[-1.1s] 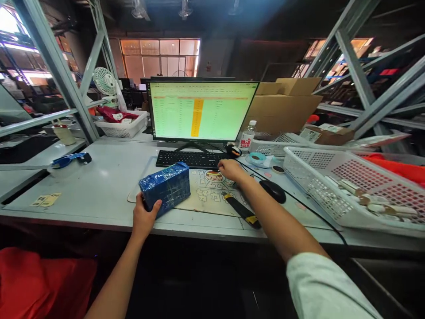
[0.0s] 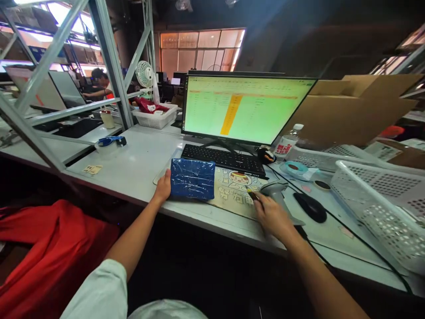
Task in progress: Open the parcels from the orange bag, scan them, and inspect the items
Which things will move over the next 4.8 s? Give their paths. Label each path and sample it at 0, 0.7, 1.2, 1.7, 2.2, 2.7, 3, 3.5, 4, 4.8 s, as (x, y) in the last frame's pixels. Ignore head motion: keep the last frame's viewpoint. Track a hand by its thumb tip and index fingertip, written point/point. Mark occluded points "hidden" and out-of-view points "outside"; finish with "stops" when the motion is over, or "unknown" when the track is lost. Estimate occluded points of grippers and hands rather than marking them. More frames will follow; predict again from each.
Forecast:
blue plastic parcel bag: (193, 179) (193, 179) (203, 186) (203, 187) (205, 185) (193, 185) (193, 190) (197, 188) (201, 188) (196, 188)
black and yellow utility knife: (254, 197) (252, 203) (258, 208) (264, 213) (243, 191) (224, 171) (185, 171) (247, 201) (250, 204) (255, 211)
left hand: (169, 168)/(177, 178) (170, 171)/(173, 181) (205, 187)/(206, 183) (208, 187)/(206, 183) (204, 184)/(199, 174) (184, 197)/(178, 186) (183, 197)/(178, 187) (190, 198)/(182, 189) (208, 203)/(206, 192) (212, 203)/(199, 199)
right hand: (252, 200)/(248, 192) (254, 207)/(248, 199) (223, 179)/(219, 172) (205, 174)/(201, 167) (227, 178)/(228, 171) (228, 176)/(221, 168) (188, 171)/(182, 171) (254, 209)/(249, 196) (216, 181)/(213, 171) (205, 179)/(203, 171)

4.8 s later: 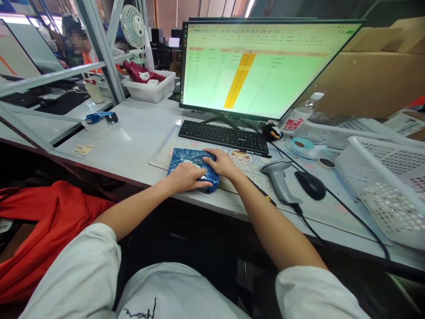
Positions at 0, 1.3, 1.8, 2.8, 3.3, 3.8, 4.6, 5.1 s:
blue plastic parcel bag: (195, 168) (193, 182) (193, 174) (186, 186) (180, 272) (193, 307) (195, 286) hidden
light blue product box: hidden hidden (188, 162) (184, 167) (177, 223) (185, 264) (192, 268) (172, 207)
left hand: (211, 184)/(198, 180) (192, 180)/(190, 180) (197, 175)/(184, 183) (170, 198)/(171, 196) (146, 226)/(150, 233) (160, 297)/(174, 272) (182, 284)/(182, 255) (147, 210)/(157, 199)
right hand: (204, 159)/(202, 151) (186, 156)/(186, 154) (187, 140)/(190, 145) (187, 141)/(190, 145) unknown

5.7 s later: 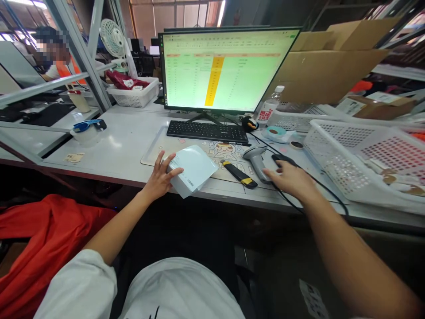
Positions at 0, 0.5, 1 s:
grey barcode scanner: (258, 162) (263, 148) (237, 150)
right hand: (269, 171)/(280, 165) (256, 158)/(260, 162) (236, 165)/(242, 167)

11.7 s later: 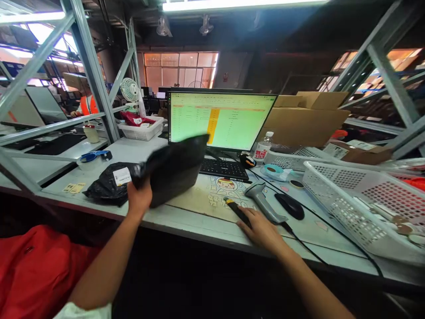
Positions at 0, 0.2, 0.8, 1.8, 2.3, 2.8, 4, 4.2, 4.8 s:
black and yellow utility knife: (239, 213) (240, 200) (239, 213) (248, 216) stops
black plastic parcel bag: (185, 185) (178, 173) (177, 185) (181, 187) (171, 199) (173, 202) (169, 207) (167, 206) outside
beige flat packet in clear wrap: hidden hidden hidden (187, 214) (181, 250) (183, 260) (178, 257) (174, 264) outside
right hand: (239, 218)/(237, 205) (242, 208)/(235, 196) (242, 215)/(236, 208) (182, 196)/(182, 190) (176, 224)/(173, 209) (187, 222)/(185, 212) (179, 222)/(177, 213) (178, 228)/(177, 215) outside/(201, 310)

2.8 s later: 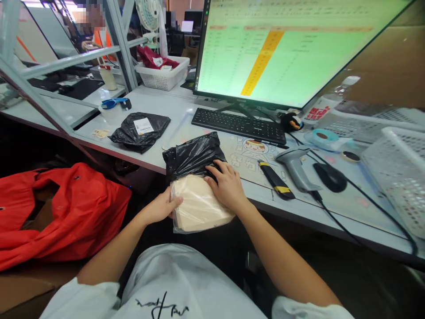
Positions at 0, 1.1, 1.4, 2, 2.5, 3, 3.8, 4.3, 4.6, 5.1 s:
grey barcode scanner: (297, 168) (297, 168) (297, 168) (297, 168) (297, 168) (297, 168) (308, 147) (300, 159) (312, 153) (312, 153)
black plastic parcel bag: (194, 156) (189, 160) (187, 159) (218, 284) hidden hidden hidden hidden hidden hidden
beige flat packet in clear wrap: (199, 204) (194, 202) (191, 206) (218, 260) (225, 164) (212, 152) (214, 160) (200, 156) stops
left hand: (184, 197)/(181, 192) (171, 223)/(171, 227) (161, 197)/(171, 201) (205, 278)/(226, 254) (189, 158)/(189, 147) (196, 143)/(191, 137) (207, 144)/(201, 141) (188, 145)/(184, 145) (188, 146)/(183, 146) (185, 147)/(182, 144)
right hand: (207, 175)/(205, 167) (198, 175)/(196, 167) (197, 179)/(196, 169) (224, 268)/(215, 238) unknown

